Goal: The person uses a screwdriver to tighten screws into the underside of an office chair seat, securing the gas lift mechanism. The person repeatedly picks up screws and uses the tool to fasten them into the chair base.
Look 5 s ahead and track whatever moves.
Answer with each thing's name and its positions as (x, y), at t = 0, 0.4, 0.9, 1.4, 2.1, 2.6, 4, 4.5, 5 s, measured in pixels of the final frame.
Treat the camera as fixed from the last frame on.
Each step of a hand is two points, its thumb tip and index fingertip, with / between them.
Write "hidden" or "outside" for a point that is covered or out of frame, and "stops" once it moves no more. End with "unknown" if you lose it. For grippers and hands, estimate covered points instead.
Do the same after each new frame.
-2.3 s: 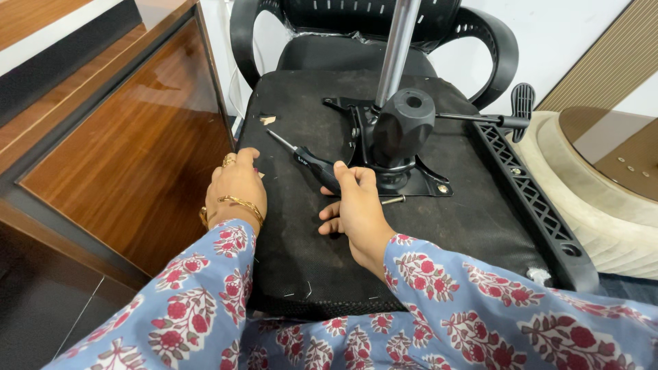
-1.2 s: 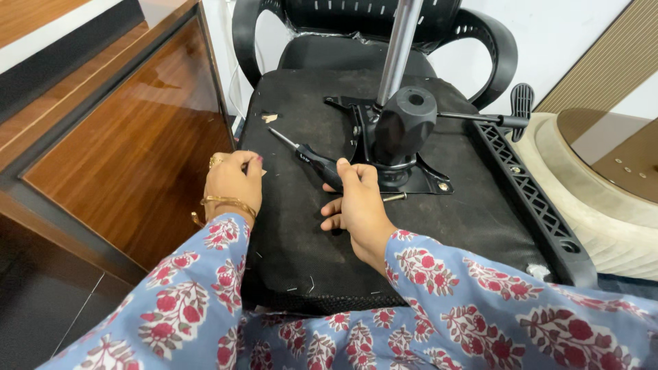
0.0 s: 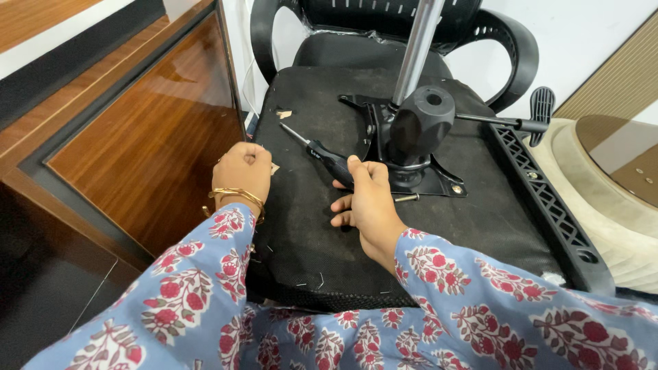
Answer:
left hand: (269, 150)/(260, 153) (272, 152)/(265, 151) (278, 162)/(269, 152) (281, 151)/(262, 143) (273, 155)/(273, 154) (273, 159)/(271, 154) (275, 159)/(273, 158) (274, 155)/(270, 153) (284, 159)/(268, 158)

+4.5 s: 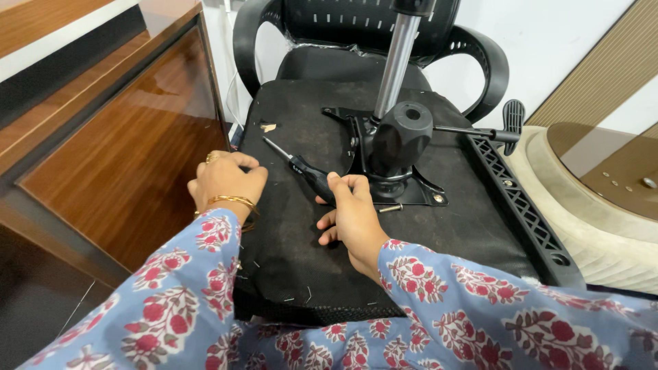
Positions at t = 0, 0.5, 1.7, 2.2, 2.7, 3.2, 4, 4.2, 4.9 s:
black-handled screwdriver: (308, 172) (309, 173) (309, 175) (304, 173) (299, 149) (305, 100) (285, 98) (281, 96) (273, 96)
left hand: (257, 170)/(253, 167) (267, 174)/(251, 173) (259, 179)/(250, 183) (262, 171)/(251, 168) (258, 172)/(247, 173) (259, 174)/(245, 166) stops
right hand: (331, 175)/(335, 188) (332, 175)/(335, 188) (331, 175)/(335, 190) (320, 185)/(336, 185) (317, 150)/(334, 134) (323, 67)/(333, 53) (292, 55)/(305, 39) (287, 51)/(302, 36) (274, 52)/(292, 36)

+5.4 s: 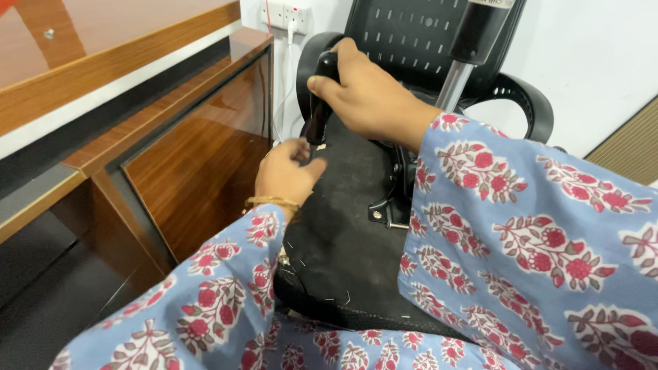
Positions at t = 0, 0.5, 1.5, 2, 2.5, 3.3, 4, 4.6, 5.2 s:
left hand: (320, 160)/(310, 148) (340, 140)/(322, 128) (332, 134)/(315, 123) (329, 138)/(314, 121) (326, 139)/(313, 126) (329, 147)/(315, 127) (330, 151)/(306, 130) (330, 149)/(311, 141) (324, 144)/(310, 130)
right hand: (313, 82)/(341, 65) (331, 89)/(349, 76) (330, 93)/(335, 50) (317, 86)/(330, 49) (308, 101)/(318, 78) (319, 105)/(330, 76) (317, 121)/(331, 103) (322, 121)/(337, 110) (308, 135)/(327, 126)

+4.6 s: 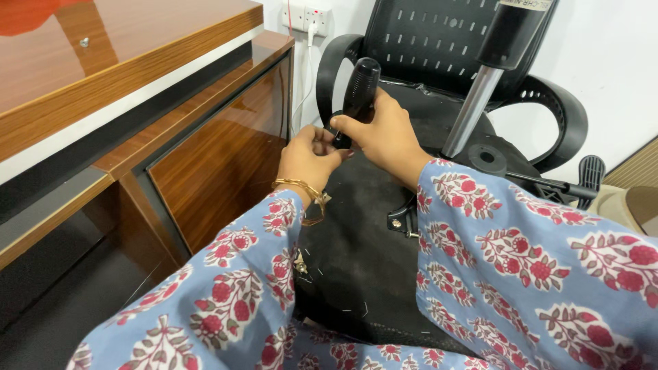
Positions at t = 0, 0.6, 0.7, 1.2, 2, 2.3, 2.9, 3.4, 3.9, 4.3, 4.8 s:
black-handled screwdriver: (349, 113) (341, 117) (351, 114) (337, 116) (413, 172) (379, 238) stops
left hand: (350, 154)/(330, 145) (344, 149)/(329, 134) (346, 149)/(334, 136) (352, 149)/(324, 136) (333, 212)/(321, 198) (343, 210)/(322, 191) (342, 211)/(315, 189) (346, 218)/(317, 192) (342, 213)/(321, 199) (344, 212)/(319, 200) (346, 213)/(316, 191)
right hand: (343, 126)/(358, 114) (328, 140)/(347, 130) (331, 128)/(346, 106) (322, 130)/(346, 120) (385, 167)/(405, 162) (360, 246)/(373, 222) (368, 253)/(368, 225) (368, 252)/(369, 225) stops

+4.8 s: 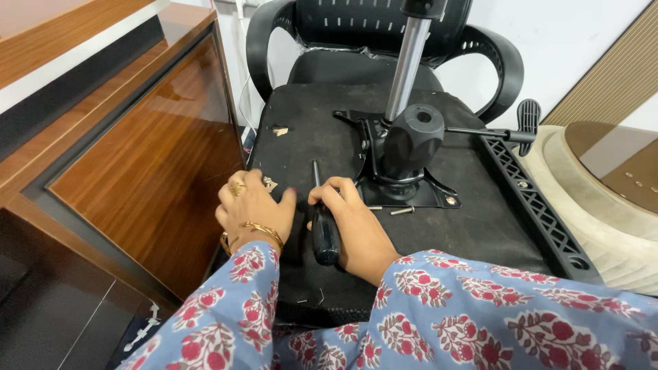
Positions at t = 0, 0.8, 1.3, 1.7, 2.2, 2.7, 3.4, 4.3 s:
left hand: (294, 192)/(260, 173) (286, 196)/(266, 181) (283, 194)/(265, 185) (291, 196)/(263, 176) (291, 196)/(267, 180) stops

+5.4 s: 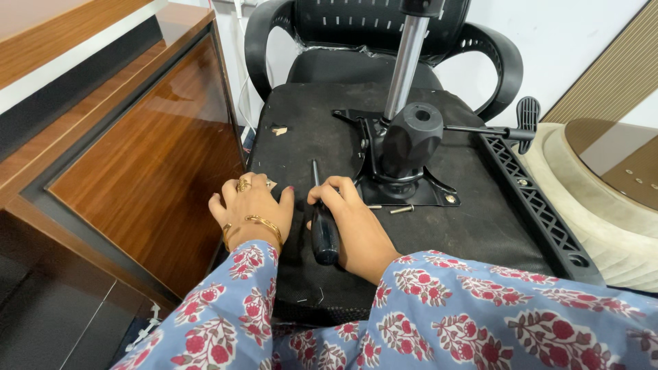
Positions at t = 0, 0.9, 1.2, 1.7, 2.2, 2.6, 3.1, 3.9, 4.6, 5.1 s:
left hand: (289, 190)/(267, 186) (294, 195)/(264, 179) (296, 194)/(262, 176) (298, 194)/(264, 179) (293, 190)/(265, 184) (292, 191)/(260, 175) (293, 193)/(262, 176) (293, 188)/(258, 179) (289, 188)/(261, 184) (291, 189)/(261, 178)

